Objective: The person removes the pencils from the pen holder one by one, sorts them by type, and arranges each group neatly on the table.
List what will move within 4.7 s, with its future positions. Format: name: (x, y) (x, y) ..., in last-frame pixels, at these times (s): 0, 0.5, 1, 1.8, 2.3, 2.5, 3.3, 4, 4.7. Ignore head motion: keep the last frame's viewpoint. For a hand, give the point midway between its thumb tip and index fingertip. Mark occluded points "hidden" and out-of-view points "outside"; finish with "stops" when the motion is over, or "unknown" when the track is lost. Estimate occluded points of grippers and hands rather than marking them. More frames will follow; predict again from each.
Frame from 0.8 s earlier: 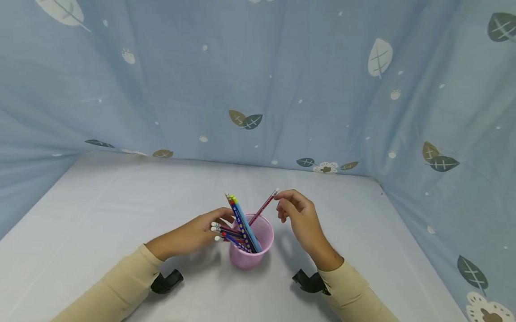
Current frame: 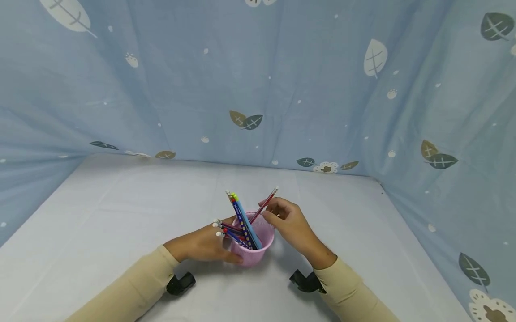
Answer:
red striped pencil with eraser: (260, 210) (260, 210) (260, 210) (261, 210) (262, 208) (266, 205) (280, 198) (291, 194) (301, 191)
right hand: (259, 211) (257, 216) (257, 216) (258, 215) (260, 211) (263, 208) (282, 195) (290, 191) (300, 183)

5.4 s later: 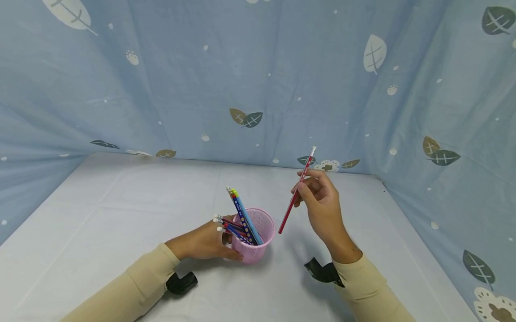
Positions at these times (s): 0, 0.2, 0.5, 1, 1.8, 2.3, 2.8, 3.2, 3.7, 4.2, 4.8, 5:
red striped pencil with eraser: (298, 190) (297, 191) (295, 192) (288, 198) (285, 204) (284, 208) (282, 213) (283, 221) (283, 227) (283, 231) (277, 210) (277, 210)
right hand: (297, 179) (296, 179) (293, 181) (288, 185) (283, 190) (282, 192) (281, 199) (280, 205) (279, 211) (279, 215) (277, 210) (278, 203)

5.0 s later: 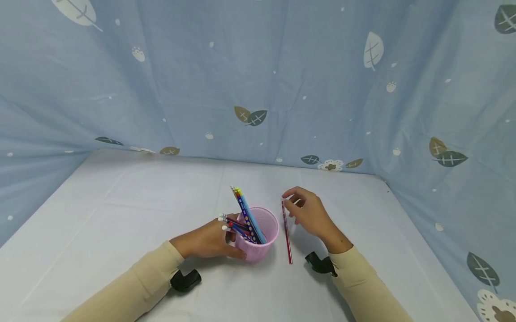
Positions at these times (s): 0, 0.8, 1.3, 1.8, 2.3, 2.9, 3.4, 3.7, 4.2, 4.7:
red striped pencil with eraser: (239, 233) (239, 233) (239, 233) (238, 232) (239, 230) (239, 227) (249, 222) (261, 213) (287, 203) (301, 187)
right hand: (281, 202) (252, 219) (233, 240) (234, 235) (234, 233) (237, 231) (247, 224) (262, 214) (290, 199) (304, 178)

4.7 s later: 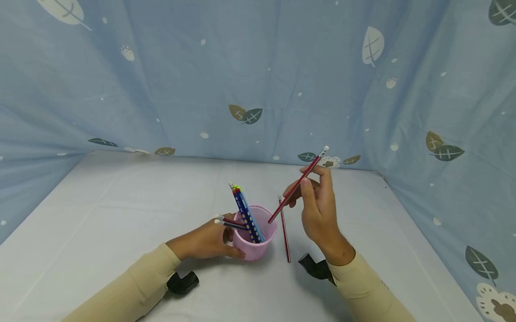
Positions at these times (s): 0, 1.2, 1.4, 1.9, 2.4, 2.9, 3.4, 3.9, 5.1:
red striped pencil with eraser: (298, 185) (293, 196) (290, 202) (290, 214) (289, 222) (289, 225) (289, 228) (287, 228) (283, 206)
right hand: (300, 176) (291, 179) (288, 185) (285, 198) (284, 206) (283, 210) (282, 212) (282, 210) (267, 201)

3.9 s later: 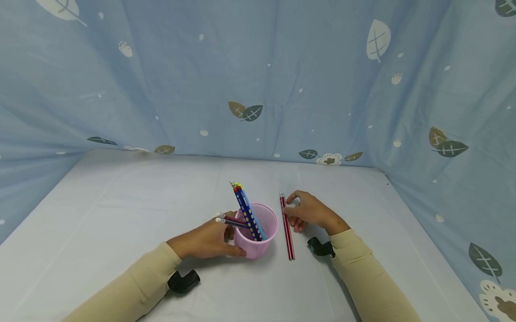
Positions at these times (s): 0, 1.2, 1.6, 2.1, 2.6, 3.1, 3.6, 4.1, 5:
red striped pencil with eraser: (289, 226) (284, 205) stops
right hand: (283, 208) (268, 199) (257, 207) (243, 223) (236, 228) stops

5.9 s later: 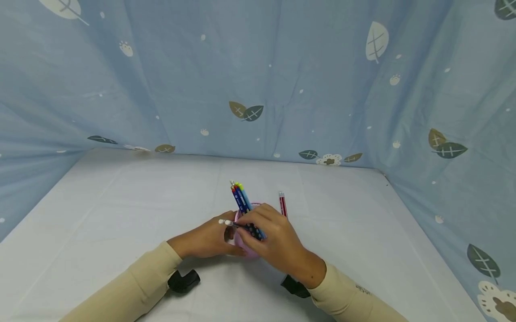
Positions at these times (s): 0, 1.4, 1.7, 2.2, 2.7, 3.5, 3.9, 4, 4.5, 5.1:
dark blue striped pencil with eraser: (240, 226) (272, 203) (287, 190) (302, 181) (299, 189) (295, 200) (294, 205) (294, 207) (292, 214) (293, 221)
right hand: (235, 230) (276, 197) (293, 183) (310, 166) (302, 171) (293, 184) (291, 191) (290, 193) (289, 202) (287, 207)

